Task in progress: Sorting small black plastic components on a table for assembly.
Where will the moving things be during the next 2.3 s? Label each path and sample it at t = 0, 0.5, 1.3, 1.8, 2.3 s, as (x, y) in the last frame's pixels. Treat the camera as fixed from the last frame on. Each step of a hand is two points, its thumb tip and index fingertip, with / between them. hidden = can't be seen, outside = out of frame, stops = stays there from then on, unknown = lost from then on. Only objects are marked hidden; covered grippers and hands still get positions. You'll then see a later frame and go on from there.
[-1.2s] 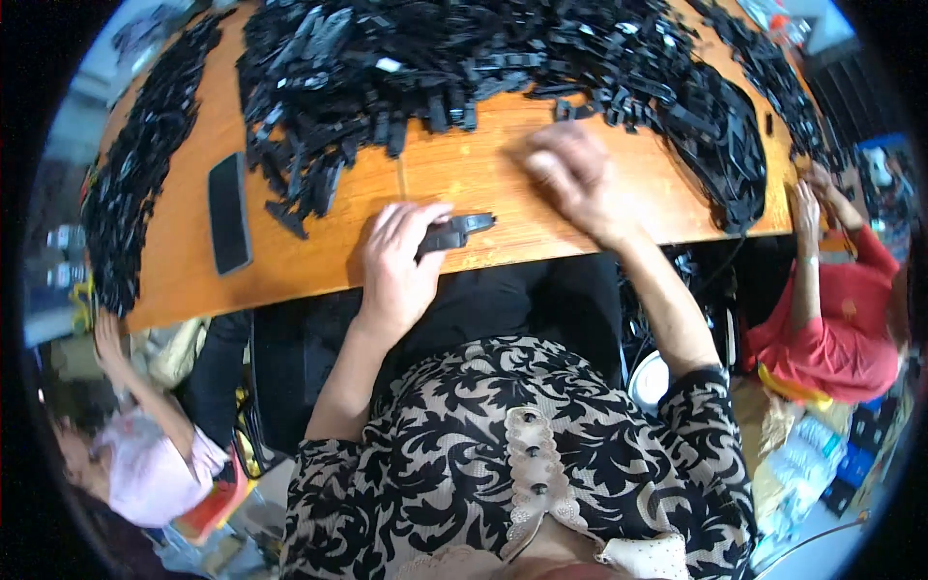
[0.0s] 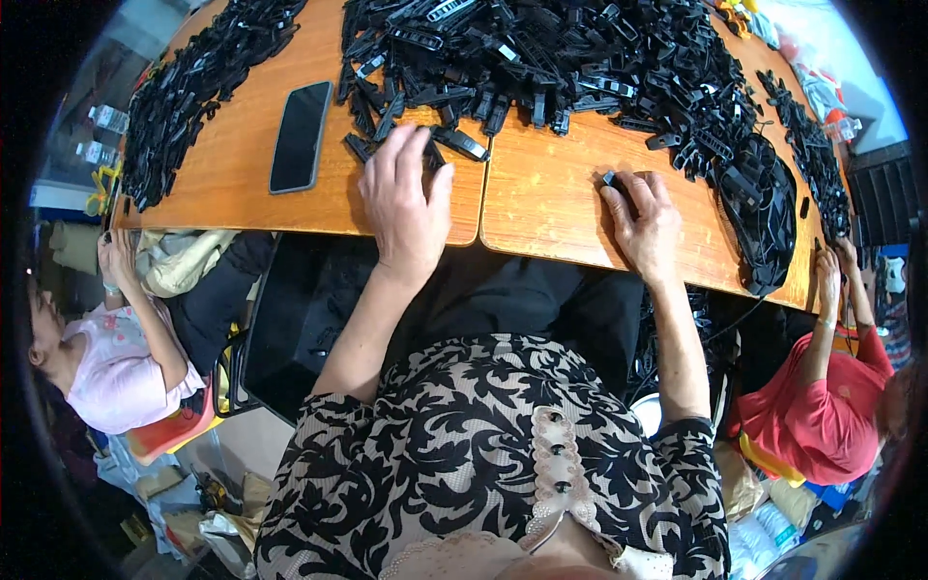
black plastic clip: (432, 157) (516, 197) hidden hidden hidden
black plastic clip: (460, 142) (460, 142) (428, 148) (527, 209) (508, 210)
small black plastic part with metal tip: (615, 184) (614, 191) (611, 192) (570, 202) hidden
left hand: (444, 169)/(433, 136) (510, 205)/(530, 185) (444, 159)/(415, 150) (511, 223)/(533, 179) (509, 222)/(519, 155)
right hand: (606, 190)/(618, 173) (607, 197)/(617, 180) (603, 196)/(615, 176) (569, 217)/(572, 195) (536, 231)/(529, 214)

